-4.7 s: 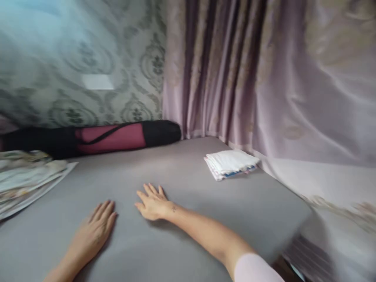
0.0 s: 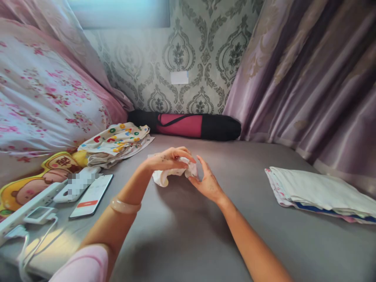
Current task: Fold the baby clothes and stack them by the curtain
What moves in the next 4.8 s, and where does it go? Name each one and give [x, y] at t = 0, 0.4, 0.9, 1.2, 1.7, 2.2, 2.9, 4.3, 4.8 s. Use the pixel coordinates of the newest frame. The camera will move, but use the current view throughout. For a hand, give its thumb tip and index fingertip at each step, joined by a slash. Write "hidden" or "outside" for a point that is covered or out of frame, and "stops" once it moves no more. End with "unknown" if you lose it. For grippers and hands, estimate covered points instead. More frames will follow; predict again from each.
white patterned long-sleeved baby shirt: [175, 171] [183, 173] [210, 179] [207, 188] [204, 188] [207, 184] [210, 183] [201, 156] [204, 176]
left hand: [188, 166]/[195, 162] [188, 179]/[190, 171] [197, 168]/[200, 168] [202, 175]/[205, 173] [203, 170]/[202, 171] [190, 171]/[188, 174] [186, 173]/[186, 172] [176, 126]/[177, 128] [186, 146]/[184, 148]
right hand: [191, 176]/[195, 158] [203, 172]/[205, 167] [236, 184]/[235, 180] [224, 179]/[223, 179] [205, 175]/[204, 170] [215, 166]/[215, 169] [219, 166]/[219, 169] [239, 140]/[236, 139] [236, 155]/[234, 155]

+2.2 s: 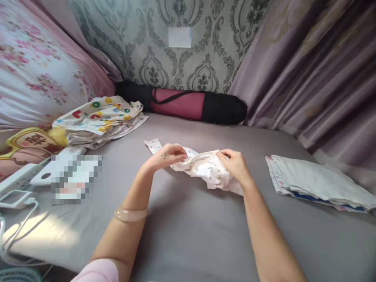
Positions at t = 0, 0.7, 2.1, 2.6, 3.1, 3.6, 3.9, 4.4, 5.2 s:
white patterned long-sleeved baby shirt: [206, 169] [208, 168] [210, 160] [216, 183] [213, 165] [217, 166] [218, 155] [200, 228] [189, 185]
left hand: [190, 158]/[187, 160] [185, 158]/[184, 157] [177, 98]/[177, 103] [189, 129]/[185, 131] [194, 114]/[189, 117] [188, 108]/[185, 110] [183, 99]/[181, 99] [157, 119]/[155, 117] [180, 145]/[179, 146]
right hand: [218, 152]/[217, 155] [222, 152]/[221, 155] [264, 124]/[255, 123] [256, 144]/[250, 144] [254, 129]/[248, 130] [267, 124]/[253, 127] [272, 113]/[261, 113] [302, 154]/[273, 150] [212, 153]/[213, 155]

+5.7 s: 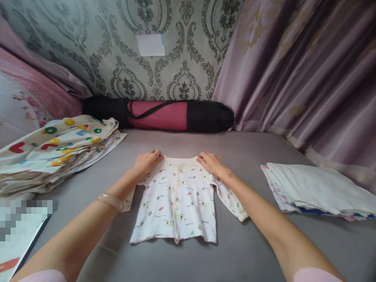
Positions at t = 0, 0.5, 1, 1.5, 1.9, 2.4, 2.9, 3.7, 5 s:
white patterned long-sleeved baby shirt: [176, 198] [176, 201] [177, 195] [175, 191] [175, 190] [176, 188] [175, 188] [174, 188] [177, 195]
left hand: [162, 156]/[160, 156] [174, 174]/[172, 162] [176, 167]/[177, 163] [210, 173]/[214, 169] [214, 177]/[213, 167] [219, 182]/[214, 167] [220, 184]/[215, 166] [221, 184]/[214, 165] [114, 190]/[114, 190]
right hand: [199, 159]/[200, 159] [188, 173]/[191, 160] [238, 186]/[243, 191] [243, 196]/[246, 195] [251, 186]/[247, 177] [256, 192]/[249, 186] [237, 179]/[231, 172] [250, 197]/[251, 184] [182, 166]/[186, 157]

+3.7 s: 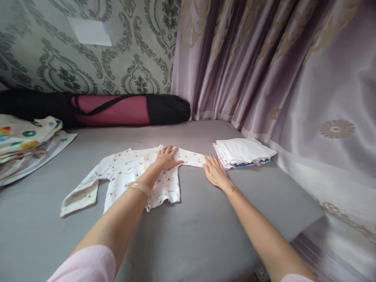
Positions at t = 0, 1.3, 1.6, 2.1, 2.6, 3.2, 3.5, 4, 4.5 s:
left hand: [183, 162]/[177, 149] [72, 187]/[71, 188] [32, 201]/[52, 188] [57, 177]/[47, 183] [39, 183]/[34, 184] [92, 176]/[97, 165] [81, 179]/[82, 170] [47, 190]/[49, 179] [40, 191]/[35, 184]
right hand: [204, 165]/[205, 157] [147, 153]/[151, 146] [138, 157]/[140, 148] [111, 161]/[109, 163] [96, 171]/[101, 160] [101, 170]/[102, 160] [102, 169]/[101, 160] [101, 169]/[102, 160] [150, 155]/[145, 153]

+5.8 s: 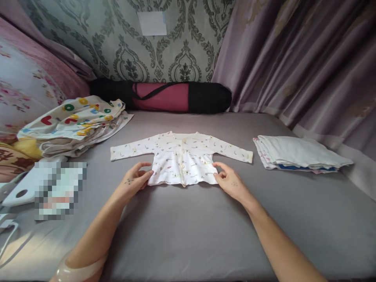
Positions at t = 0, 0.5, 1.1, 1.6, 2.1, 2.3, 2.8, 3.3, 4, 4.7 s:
left hand: [156, 169]/[153, 166] [151, 171]/[153, 172] [151, 177]/[154, 173] [156, 173]/[158, 167] [176, 192]/[182, 180] [178, 193]/[182, 185] [179, 191]/[186, 185] [189, 181]/[191, 183] [199, 161]/[204, 162] [213, 157]/[211, 148]
right hand: [216, 175]/[212, 167] [221, 176]/[213, 171] [221, 175]/[215, 171] [220, 172]/[214, 168] [195, 193]/[189, 175] [196, 194]/[192, 175] [215, 186]/[209, 189] [246, 153]/[244, 149] [242, 140]/[242, 139] [245, 139]/[245, 142]

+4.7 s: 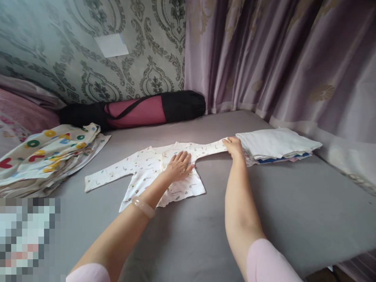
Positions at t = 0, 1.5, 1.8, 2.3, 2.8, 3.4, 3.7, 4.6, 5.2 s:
left hand: [193, 165]/[191, 156] [195, 159]/[194, 145] [194, 157]/[193, 146] [154, 142]/[164, 147] [162, 149]/[160, 142] [158, 152]/[161, 147] [155, 155]/[160, 147] [156, 158]/[160, 153] [153, 154]/[158, 150]
right hand: [223, 140]/[223, 142] [191, 128]/[190, 128] [187, 131]/[185, 133] [172, 137]/[171, 139] [199, 135]/[197, 135] [185, 142]/[182, 143] [173, 151]/[179, 143] [173, 153]/[179, 144] [194, 144]/[194, 140]

